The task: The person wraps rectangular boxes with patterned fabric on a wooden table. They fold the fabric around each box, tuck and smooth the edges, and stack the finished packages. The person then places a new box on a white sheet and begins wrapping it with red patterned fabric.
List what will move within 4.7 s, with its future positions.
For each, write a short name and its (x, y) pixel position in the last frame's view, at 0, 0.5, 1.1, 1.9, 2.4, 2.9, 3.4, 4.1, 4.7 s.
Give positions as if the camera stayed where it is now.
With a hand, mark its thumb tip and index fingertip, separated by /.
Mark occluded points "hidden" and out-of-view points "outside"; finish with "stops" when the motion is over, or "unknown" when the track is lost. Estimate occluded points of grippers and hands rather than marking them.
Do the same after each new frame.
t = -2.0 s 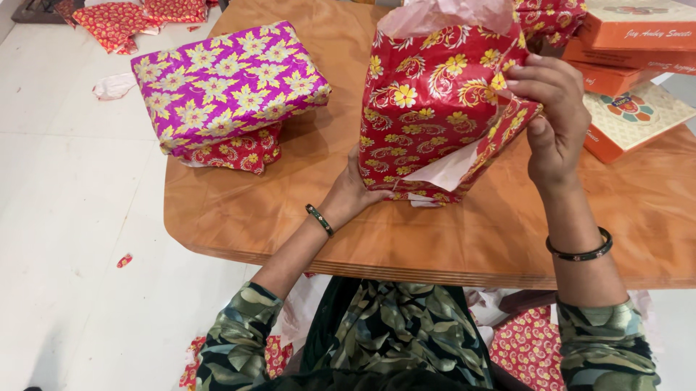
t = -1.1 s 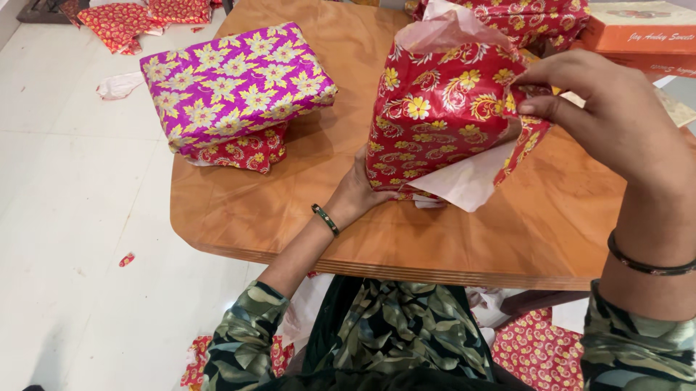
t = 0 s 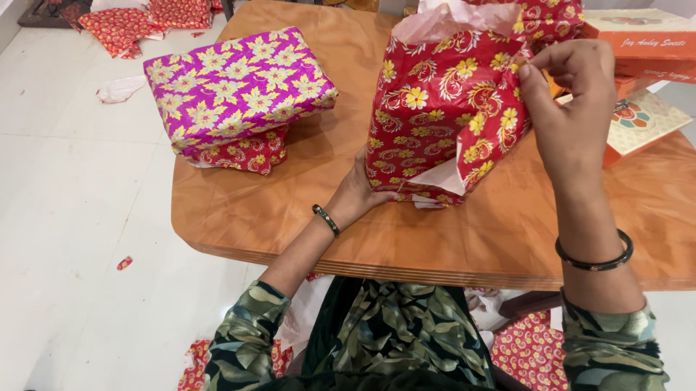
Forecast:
box wrapped in red floral paper: (444, 106) (448, 106) (445, 110) (450, 115) (453, 111) (455, 111) (455, 115) (454, 122) (459, 124)
left hand: (397, 195)/(371, 139) (397, 196)/(371, 141) (396, 196)/(371, 140) (397, 197)/(372, 141) (398, 197)/(373, 141) (389, 193)/(356, 130) (388, 101)/(390, 71) (409, 92)/(413, 73) (445, 127)/(417, 90)
right hand: (528, 67)/(539, 71) (554, 62)/(565, 64) (537, 131)/(520, 107) (500, 92)/(531, 73) (497, 94)/(572, 21) (502, 95)/(577, 24) (514, 89)/(579, 25) (530, 96)/(554, 70) (510, 78)/(541, 80)

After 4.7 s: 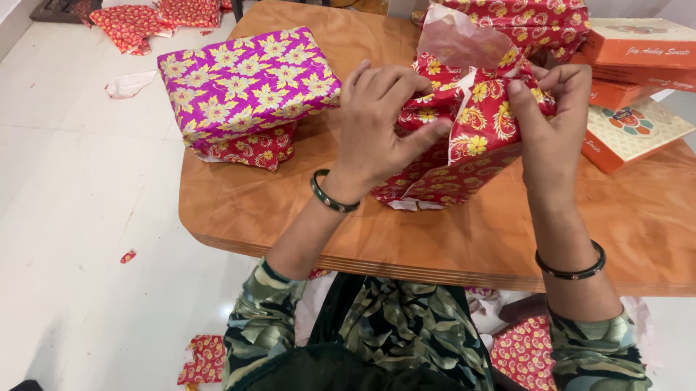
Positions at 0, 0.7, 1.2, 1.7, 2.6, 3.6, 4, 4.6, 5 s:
box wrapped in red floral paper: (464, 125) (461, 123) (456, 124) (454, 133) (458, 143) (449, 137) (449, 144) (432, 153) (426, 146)
left hand: (451, 127)/(424, 90) (438, 97)/(428, 81) (437, 90)/(407, 6) (430, 91)/(426, 62) (429, 112)/(438, 104) (428, 115)/(435, 97) (430, 146)/(436, 126) (394, 185)/(402, 179) (372, 200)/(368, 169)
right hand: (514, 81)/(544, 83) (506, 80)/(527, 67) (507, 74)/(525, 64) (514, 88)/(525, 79) (501, 122)/(517, 112) (486, 145)/(498, 101) (493, 151)/(493, 129) (466, 196)/(446, 190) (420, 214)/(405, 199)

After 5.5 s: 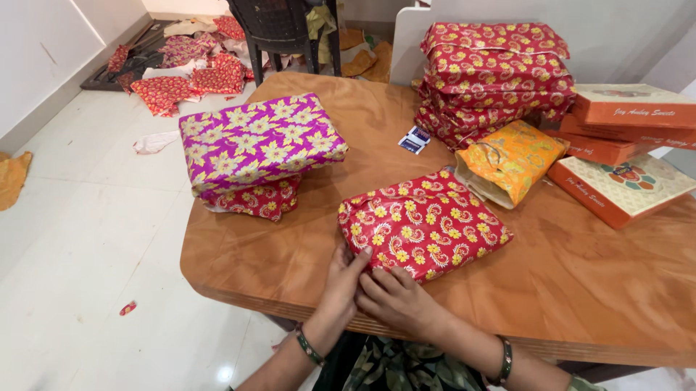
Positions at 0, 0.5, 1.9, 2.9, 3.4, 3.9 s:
box wrapped in red floral paper: (424, 226) (431, 229) (436, 227) (415, 231) (424, 233) (366, 146)
left hand: (366, 248)/(361, 236) (372, 250)/(365, 231) (361, 243)/(365, 241) (354, 244)/(348, 240) (353, 249)/(348, 242) (275, 159)/(272, 155)
right hand: (370, 305)/(358, 291) (395, 255)/(389, 217) (404, 265)/(390, 223) (478, 206)/(485, 198) (492, 213)/(477, 213) (440, 127)/(427, 128)

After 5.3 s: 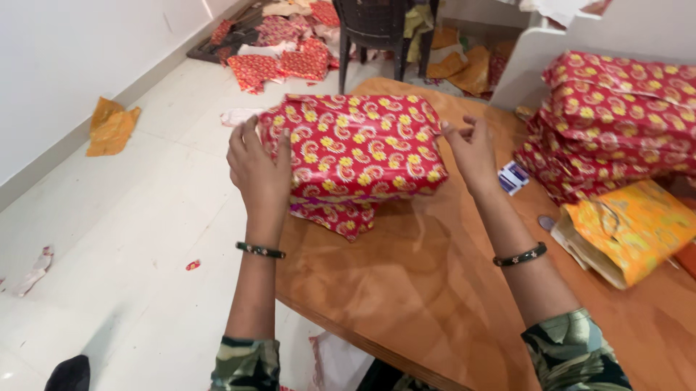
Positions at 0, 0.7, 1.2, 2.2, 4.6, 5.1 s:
box wrapped in red floral paper: (357, 147) (332, 144) stops
cream and orange sweets box: outside outside outside outside hidden (349, 255)
left hand: (286, 135)/(253, 117) (601, 341)/(610, 325) (641, 322)/(640, 301) (487, 239)/(516, 246) outside outside
right hand: (444, 124)/(465, 117) (619, 302)/(628, 285) outside outside outside outside

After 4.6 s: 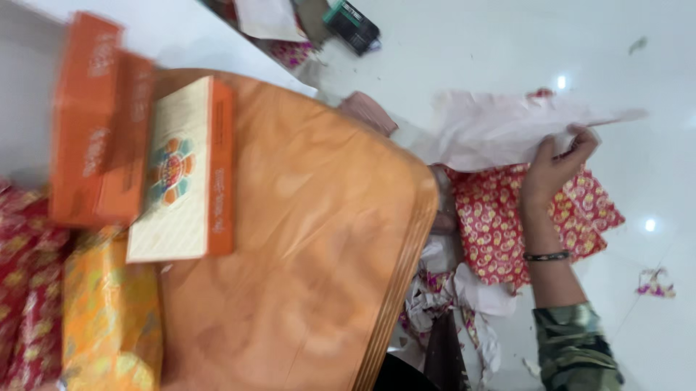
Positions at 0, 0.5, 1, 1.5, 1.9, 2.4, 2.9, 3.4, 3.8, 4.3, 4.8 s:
cream and orange sweets box: hidden outside outside outside outside outside outside outside outside (244, 373) outside
red floral wrapping sheet with white back: (517, 130) (623, 228) (544, 117) (501, 130) (526, 157) (531, 173) outside outside outside (133, 388) (131, 374)
left hand: (348, 387)/(329, 361) (363, 347)/(370, 322) (393, 362)/(404, 337) (395, 337)/(414, 310) outside/(412, 384) outside/(409, 390) outside/(314, 371) outside outside outside outside
right hand: (550, 142)/(574, 126) (401, 188)/(372, 161) (479, 203)/(505, 178) (442, 199)/(464, 189) (464, 197)/(497, 203) (510, 177)/(529, 172) outside outside outside outside outside

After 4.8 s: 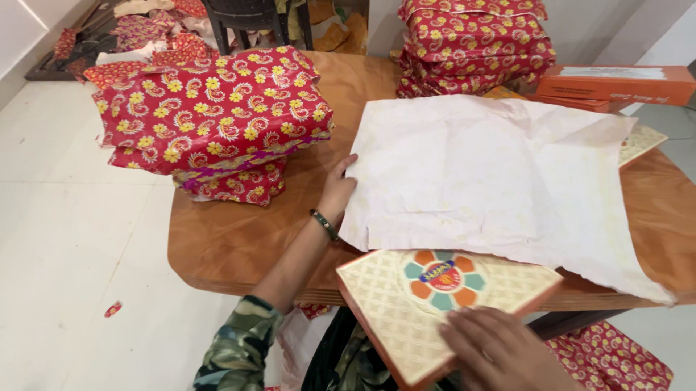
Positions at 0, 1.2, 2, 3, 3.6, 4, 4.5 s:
cream and orange sweets box: (440, 299) (450, 234) (437, 215) (438, 206) stops
red floral wrapping sheet with white back: (495, 185) (438, 215) stops
yellow-orange patterned package: (502, 93) (502, 93) (502, 93) (496, 106) (495, 101) (482, 72) (366, 64)
left hand: (356, 183)/(360, 158) (388, 226)/(366, 198) (402, 207)/(393, 176) (421, 200)/(423, 173) stops
right hand: (461, 369)/(449, 325) (466, 185)/(470, 170) (474, 220)/(481, 197) (513, 120)/(515, 138) (523, 103)/(517, 109) (520, 73)/(504, 77) (368, 78)/(369, 83)

